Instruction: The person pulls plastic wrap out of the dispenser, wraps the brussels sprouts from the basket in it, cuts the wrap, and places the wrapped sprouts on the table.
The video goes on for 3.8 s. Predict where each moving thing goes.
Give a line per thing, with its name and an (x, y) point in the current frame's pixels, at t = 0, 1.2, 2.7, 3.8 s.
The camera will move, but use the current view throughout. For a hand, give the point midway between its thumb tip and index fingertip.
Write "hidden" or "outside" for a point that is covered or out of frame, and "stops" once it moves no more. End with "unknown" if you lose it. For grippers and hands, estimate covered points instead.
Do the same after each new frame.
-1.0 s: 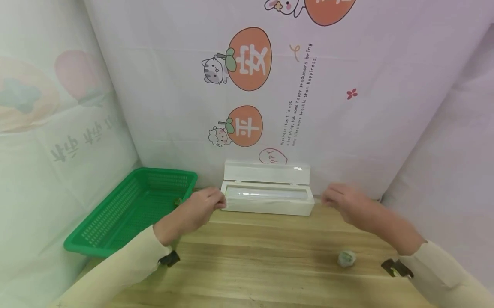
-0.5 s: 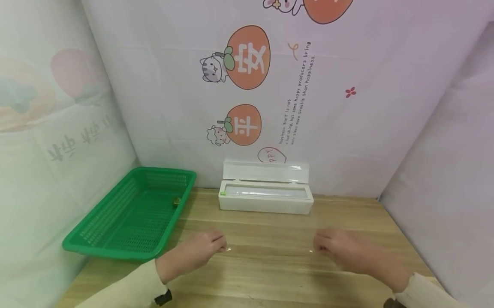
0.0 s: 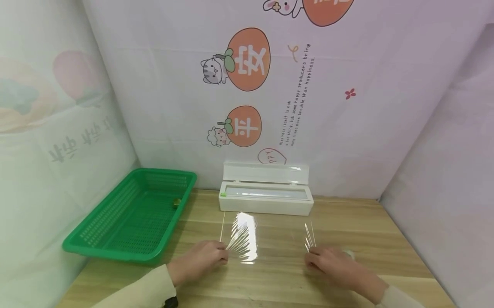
left hand: (231, 263) (232, 257) (207, 208) (182, 198)

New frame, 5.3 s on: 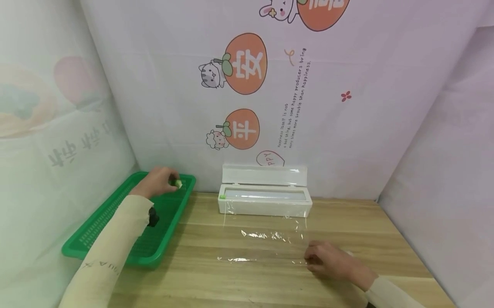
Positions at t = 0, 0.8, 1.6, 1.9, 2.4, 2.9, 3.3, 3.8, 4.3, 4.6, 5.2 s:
clear plastic wrap sheet: (265, 238) (265, 238) (270, 238) (273, 238) (275, 238) (267, 236) (266, 236) (265, 236) (266, 236) (266, 236) (267, 231)
green brussels sprout: (178, 183) (235, 199) (258, 232) (262, 239) (267, 240) stops
left hand: (184, 185) (241, 201) (265, 236) (270, 242) (274, 243) (255, 239) (238, 250) (228, 266) (229, 263) (229, 261) (231, 237)
right hand: (312, 265) (312, 266) (312, 266) (312, 266) (312, 266) (312, 266) (315, 265) (315, 270) (315, 267) (316, 263) (315, 243)

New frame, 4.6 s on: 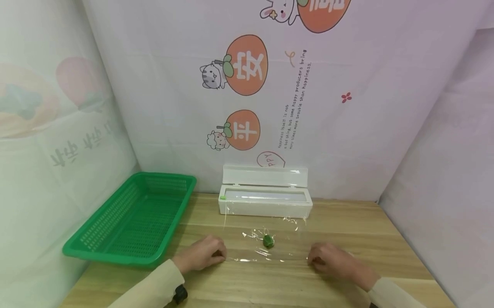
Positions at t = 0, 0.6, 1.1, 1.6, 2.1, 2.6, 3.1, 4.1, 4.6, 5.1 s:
clear plastic wrap sheet: (266, 236) (268, 232) (266, 231) (265, 227) (266, 227) (268, 227) (269, 221) (266, 218) stops
green brussels sprout: (269, 242) (269, 242) (268, 239) (268, 235) (268, 235) (268, 235) (268, 233) (269, 227) (269, 224) (268, 223)
left hand: (230, 261) (231, 237) (230, 231) (229, 233) (239, 228) (264, 235) (268, 237) (273, 230) (271, 223) (267, 219)
right hand: (316, 264) (315, 243) (311, 238) (312, 239) (308, 226) (282, 234) (273, 238) (276, 226) stops

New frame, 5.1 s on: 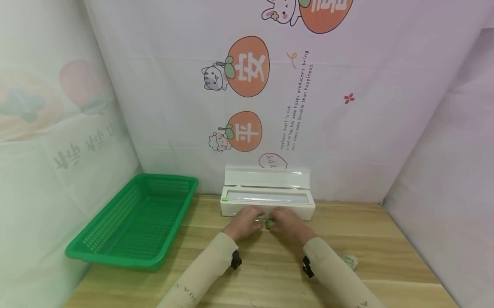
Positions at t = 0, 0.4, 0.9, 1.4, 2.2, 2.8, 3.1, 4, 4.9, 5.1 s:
clear plastic wrap sheet: (266, 220) (266, 219) (268, 220) (255, 221) stops
small green slide cutter: (225, 199) (225, 199) (225, 199) (225, 199) (225, 199) (225, 199) (225, 199) (225, 200) (230, 200) (240, 201)
left hand: (269, 221) (275, 222) (271, 222) (243, 202) (235, 197) stops
right hand: (275, 227) (274, 224) (275, 226) (275, 217) (243, 203) (230, 201) (228, 202) (230, 201) (235, 202) (244, 202)

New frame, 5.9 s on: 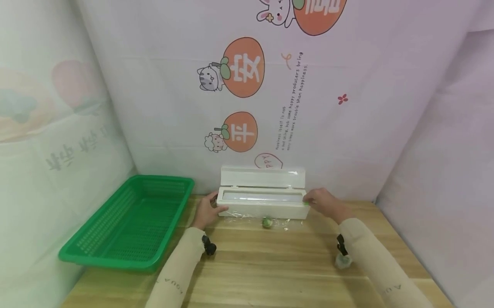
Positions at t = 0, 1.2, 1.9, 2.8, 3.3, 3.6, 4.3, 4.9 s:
clear plastic wrap sheet: (263, 222) (267, 221) (267, 220) (267, 225) (264, 241) (263, 242) (263, 238) (263, 235)
green brussels sprout: (267, 223) (267, 224) (267, 222) (268, 227) (265, 244) (263, 246) (261, 240) (263, 236)
left hand: (229, 199) (267, 221) (270, 221) (273, 230) (267, 245) (267, 246) (269, 243) (266, 236)
right hand: (310, 202) (278, 220) (270, 221) (273, 230) (270, 246) (269, 248) (270, 240) (266, 239)

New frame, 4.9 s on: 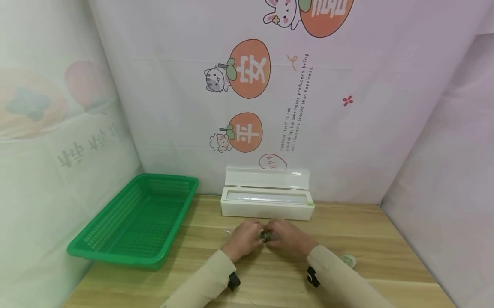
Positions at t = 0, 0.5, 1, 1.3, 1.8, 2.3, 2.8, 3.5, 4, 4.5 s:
clear plastic wrap sheet: (266, 235) (265, 229) (262, 234) (262, 230) stops
green brussels sprout: (266, 236) (263, 230) (262, 235) (262, 231) (261, 229) (258, 227) (254, 226) (252, 225) (251, 224) (253, 228)
left hand: (269, 236) (268, 234) (264, 237) (264, 230) (266, 234) (262, 231) (261, 227) (257, 226) (256, 224) (258, 230)
right hand: (269, 239) (272, 231) (267, 238) (265, 236) (278, 225) (295, 224) (293, 232) (287, 230) (290, 222) (287, 221)

